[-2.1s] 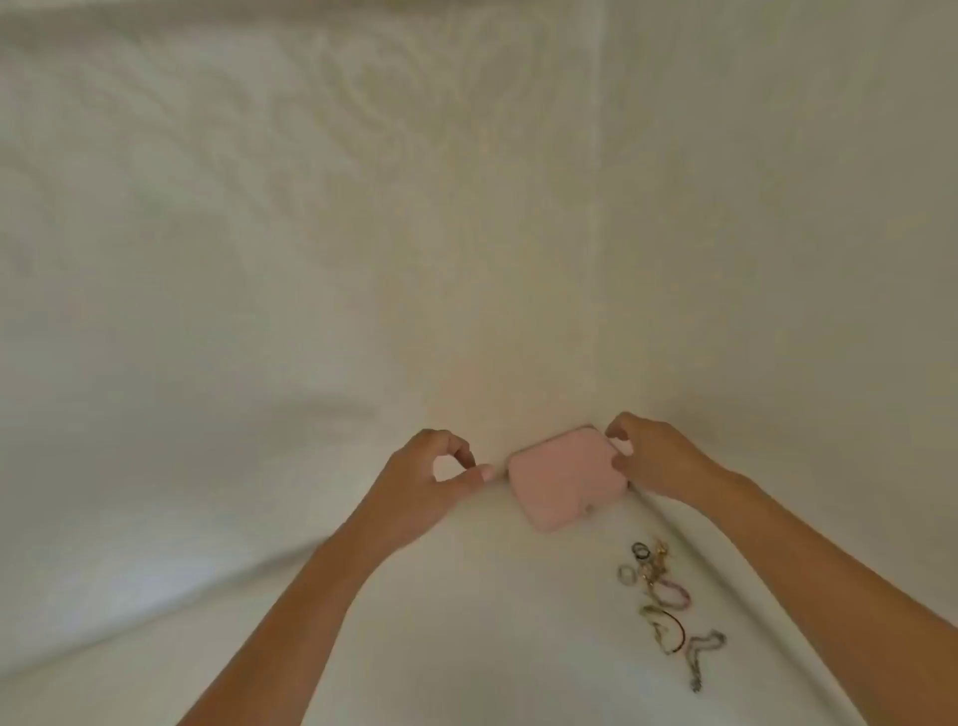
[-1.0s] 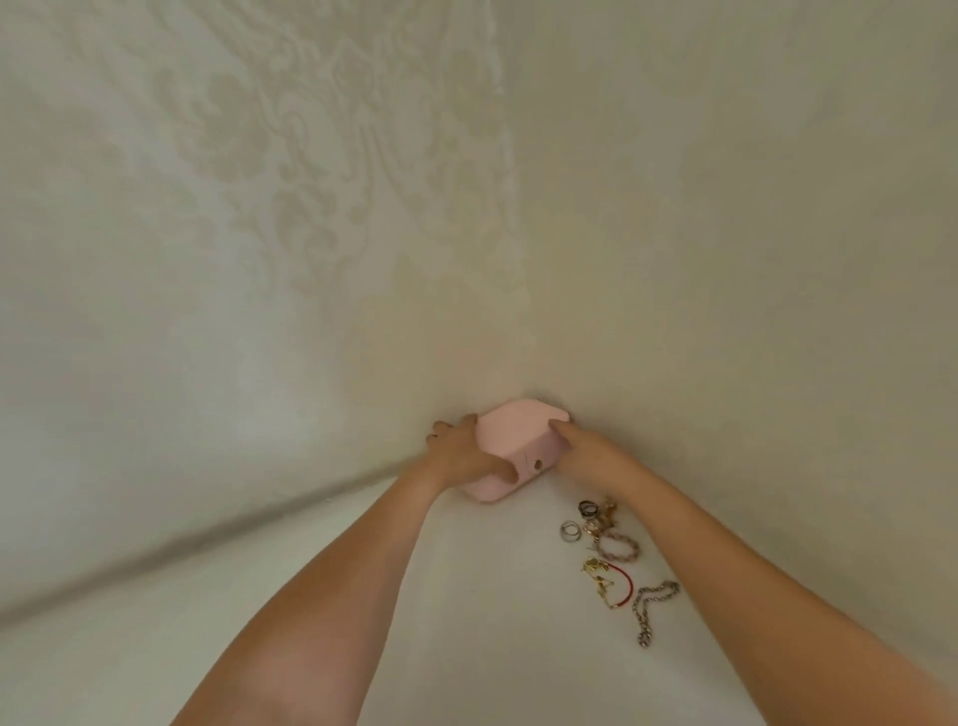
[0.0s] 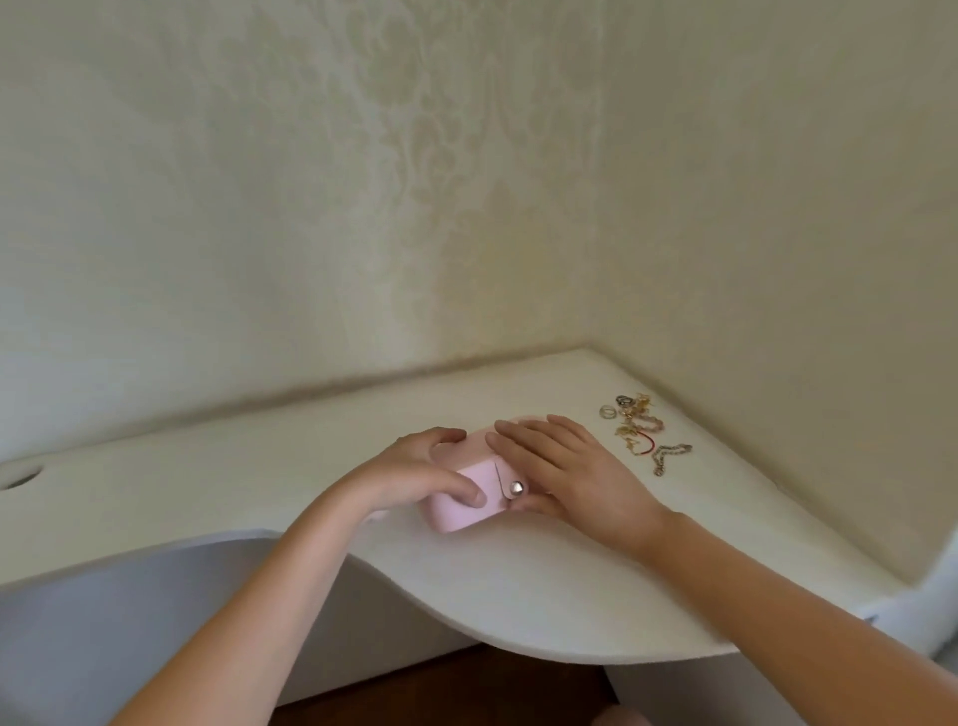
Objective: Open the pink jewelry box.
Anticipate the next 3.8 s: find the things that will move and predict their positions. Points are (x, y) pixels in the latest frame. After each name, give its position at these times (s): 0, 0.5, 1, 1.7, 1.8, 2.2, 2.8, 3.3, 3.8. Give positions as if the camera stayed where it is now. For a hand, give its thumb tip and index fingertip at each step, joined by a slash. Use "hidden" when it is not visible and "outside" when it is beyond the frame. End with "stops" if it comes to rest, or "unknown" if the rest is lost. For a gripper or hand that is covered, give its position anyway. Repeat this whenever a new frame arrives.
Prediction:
pink jewelry box: (482, 476) (472, 474) (515, 490) (495, 466) (495, 465) (492, 466) (495, 462) (499, 466) (482, 470)
left hand: (484, 505)/(474, 439) (477, 485)/(472, 439) (495, 532)/(480, 439) (414, 399)/(437, 415) (412, 397)/(438, 417) (417, 399)/(421, 445) (397, 400)/(439, 402) (419, 414)/(437, 411) (437, 413)/(446, 409)
right hand: (507, 492)/(493, 432) (490, 438)/(477, 419) (552, 385)/(541, 405) (521, 399)/(513, 394) (512, 398)/(501, 379) (461, 362)/(454, 359) (481, 368)/(482, 374) (489, 411)/(493, 412) (462, 429)/(488, 402)

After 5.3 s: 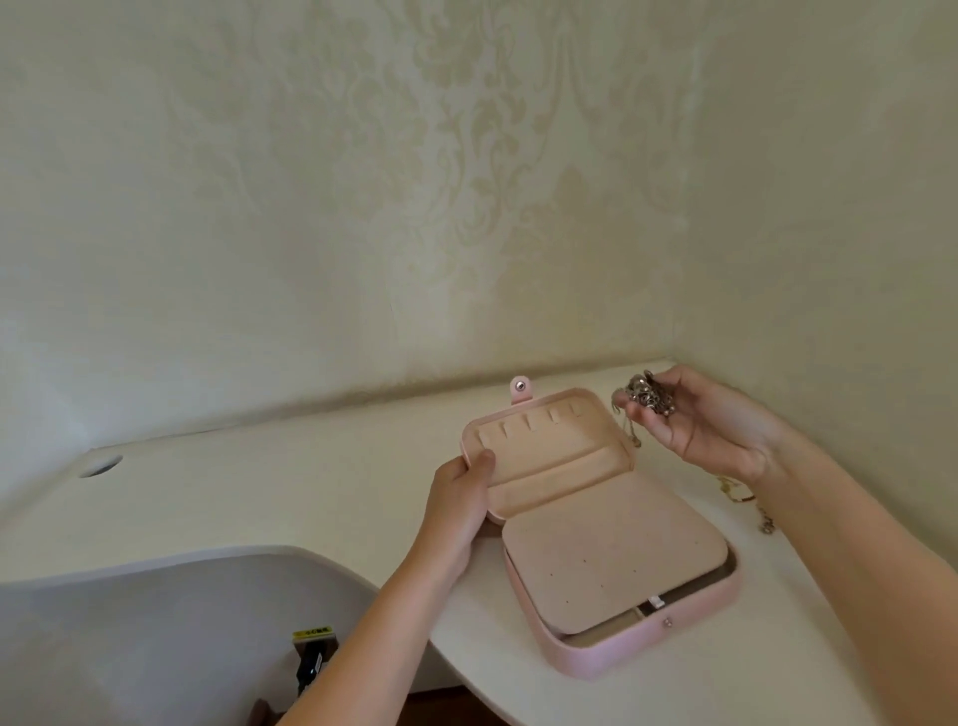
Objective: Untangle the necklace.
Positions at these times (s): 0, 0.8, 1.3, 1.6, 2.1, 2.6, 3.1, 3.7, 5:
pink jewelry box: (591, 524) (593, 412) (605, 414) stops
tangled bunch of necklaces: (645, 397) (659, 402) (602, 429) (594, 457) (555, 496) (537, 508) (529, 506) (532, 484) (532, 486)
left hand: (487, 455)/(507, 463) (551, 377)/(557, 389) (625, 413)/(624, 404) (571, 450)/(590, 452) (522, 437)/(539, 468) (474, 444)/(479, 476) (429, 440)/(424, 466) (409, 442)/(400, 463) (320, 436)/(314, 446)
right hand: (645, 374)/(626, 387) (641, 362)/(655, 390) (590, 397)/(577, 409) (585, 425)/(585, 437) (570, 453)/(575, 477) (578, 455)/(585, 469) (649, 468)/(654, 473) (682, 371)/(651, 363) (728, 477)/(732, 483)

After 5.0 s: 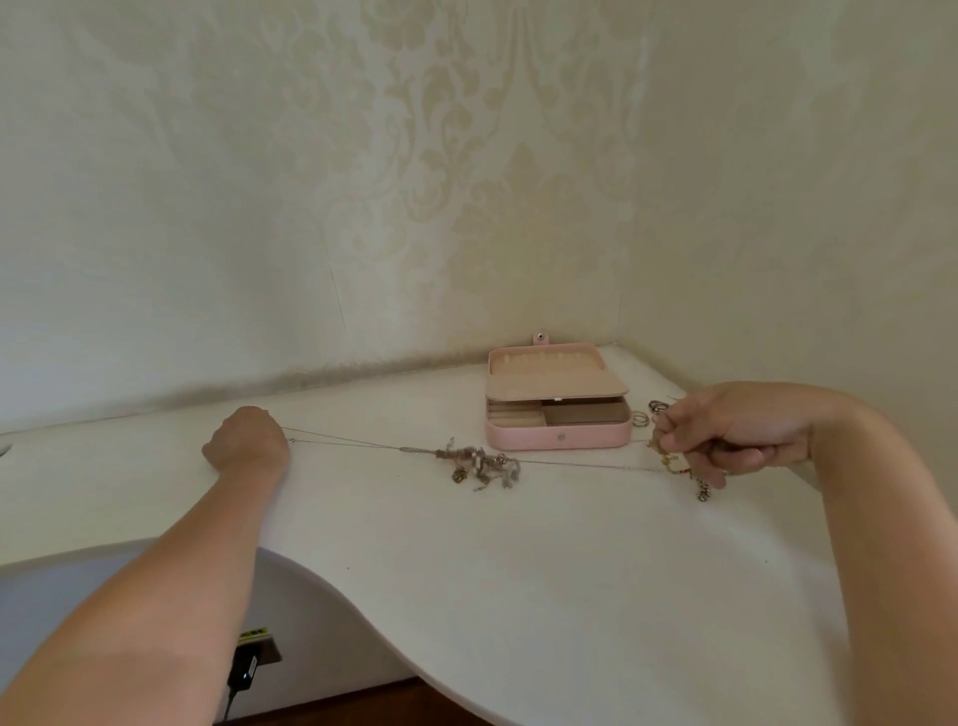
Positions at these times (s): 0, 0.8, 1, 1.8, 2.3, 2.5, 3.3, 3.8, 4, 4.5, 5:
tangled bunch of necklaces: (481, 466) (493, 464) (496, 466) (472, 467) (479, 488) (485, 487) (508, 475) (508, 465) (506, 464) (494, 461) (495, 473)
left hand: (254, 419)/(247, 430) (321, 407)/(307, 405) (443, 453)/(451, 432) (422, 431)/(416, 444) (398, 423)/(378, 458) (446, 439)/(439, 441) (495, 453)/(493, 472) (505, 457)/(503, 468) (496, 453)/(500, 459) (489, 453)/(487, 460) (489, 450)/(489, 457)
right hand: (668, 448)/(672, 453) (653, 436)/(668, 440) (569, 437)/(567, 439) (555, 499)/(567, 492) (641, 482)/(659, 485) (626, 472)/(639, 463) (533, 463)/(537, 465) (527, 451)/(530, 455) (514, 454)/(515, 459) (496, 460)/(494, 461) (494, 465)/(501, 464)

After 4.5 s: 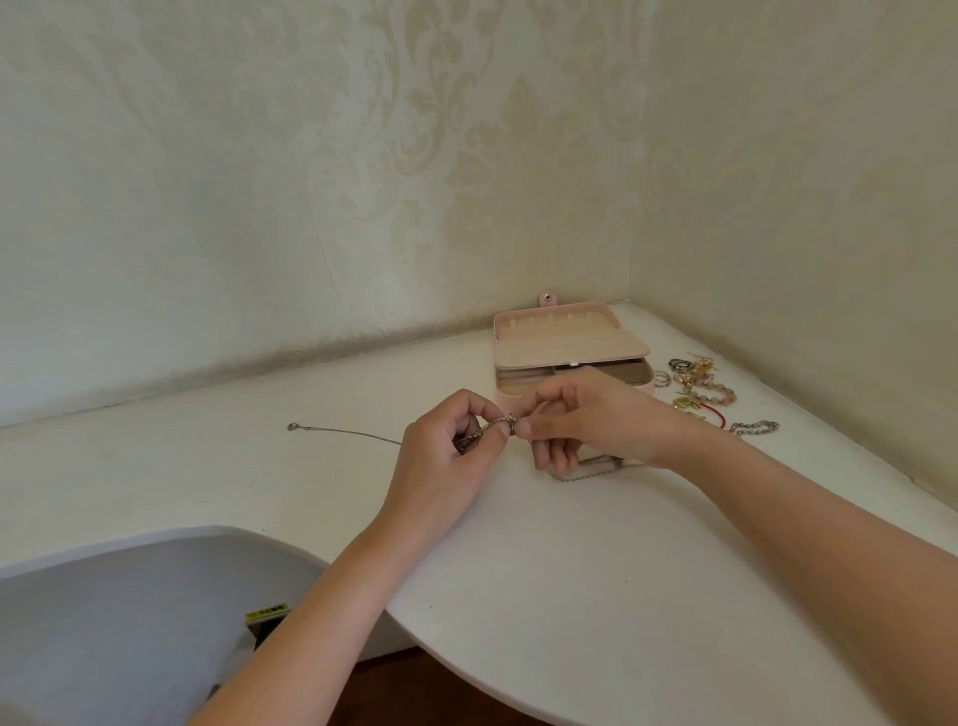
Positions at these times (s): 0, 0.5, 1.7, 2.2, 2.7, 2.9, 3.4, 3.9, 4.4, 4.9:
tangled bunch of necklaces: (509, 433) (510, 445) (532, 463) (537, 461) (535, 445) (531, 445) (530, 447) (529, 439) (519, 452) (548, 443)
left hand: (503, 425)/(501, 432) (503, 421)/(504, 428) (527, 442)/(518, 448) (531, 471)/(512, 475) (522, 432)/(523, 434) (520, 431)/(520, 428) (506, 428)/(500, 433) (510, 423)/(459, 470) (481, 423)/(476, 428) (538, 448)/(544, 453)
right hand: (511, 431)/(509, 433) (509, 437)/(517, 435) (520, 437)/(532, 447) (521, 406)/(536, 415) (536, 415)/(538, 414) (536, 411)/(535, 414) (568, 380)/(553, 401) (643, 356)/(634, 383) (630, 345)/(624, 374) (625, 325)/(614, 352)

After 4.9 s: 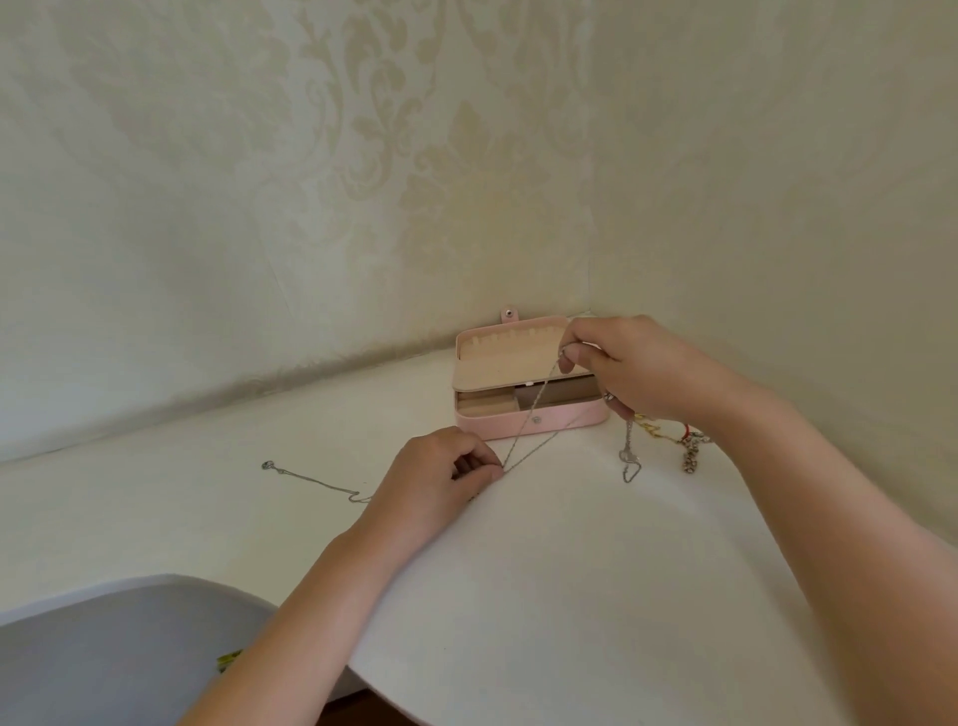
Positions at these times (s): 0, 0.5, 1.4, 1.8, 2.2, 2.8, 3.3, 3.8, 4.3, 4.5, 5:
tangled bunch of necklaces: (506, 464) (455, 449) (389, 430) (398, 429) (399, 433) (446, 462) (456, 459) (439, 461) (447, 463) (451, 463) (472, 456)
left hand: (497, 470)/(503, 474) (416, 399)/(435, 415) (338, 395)/(333, 429) (383, 387)/(406, 390) (394, 420)/(392, 391) (414, 444)/(437, 436) (499, 488)/(535, 475) (539, 483)/(542, 479) (528, 477)/(535, 470) (528, 464)/(543, 458) (423, 370)/(440, 346)
right hand: (573, 342)/(563, 370) (574, 359)/(564, 385) (588, 313)/(568, 314) (594, 334)/(536, 296) (539, 390)/(499, 327) (525, 455)/(487, 348) (519, 424)/(482, 355) (539, 381)/(482, 333) (518, 370)/(488, 387) (510, 391)/(502, 418) (508, 399)/(498, 428)

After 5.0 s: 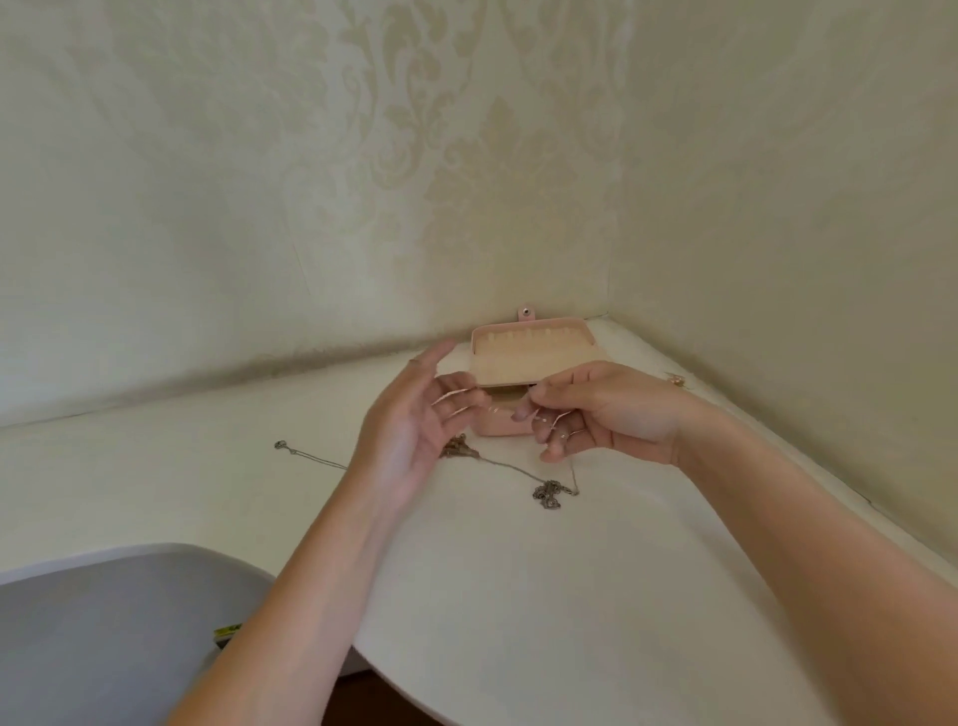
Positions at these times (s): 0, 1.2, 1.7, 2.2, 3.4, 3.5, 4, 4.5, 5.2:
tangled bunch of necklaces: (485, 451) (469, 472) (465, 468) (462, 465) (525, 466) (530, 459) (532, 460) (526, 442) (521, 439)
left hand: (441, 362)/(460, 339) (445, 472)/(442, 434) (537, 554)/(508, 467) (538, 556)/(509, 475) (515, 393)/(530, 428) (510, 393)/(526, 425) (539, 427)/(542, 424) (518, 394)/(538, 418) (506, 388)/(516, 414)
right hand: (525, 396)/(512, 424) (489, 492)/(503, 485) (507, 476)/(523, 487) (534, 386)/(533, 382) (577, 415)/(541, 402) (575, 408)/(546, 393) (528, 412)/(522, 401) (524, 380)/(516, 414) (513, 380)/(500, 429)

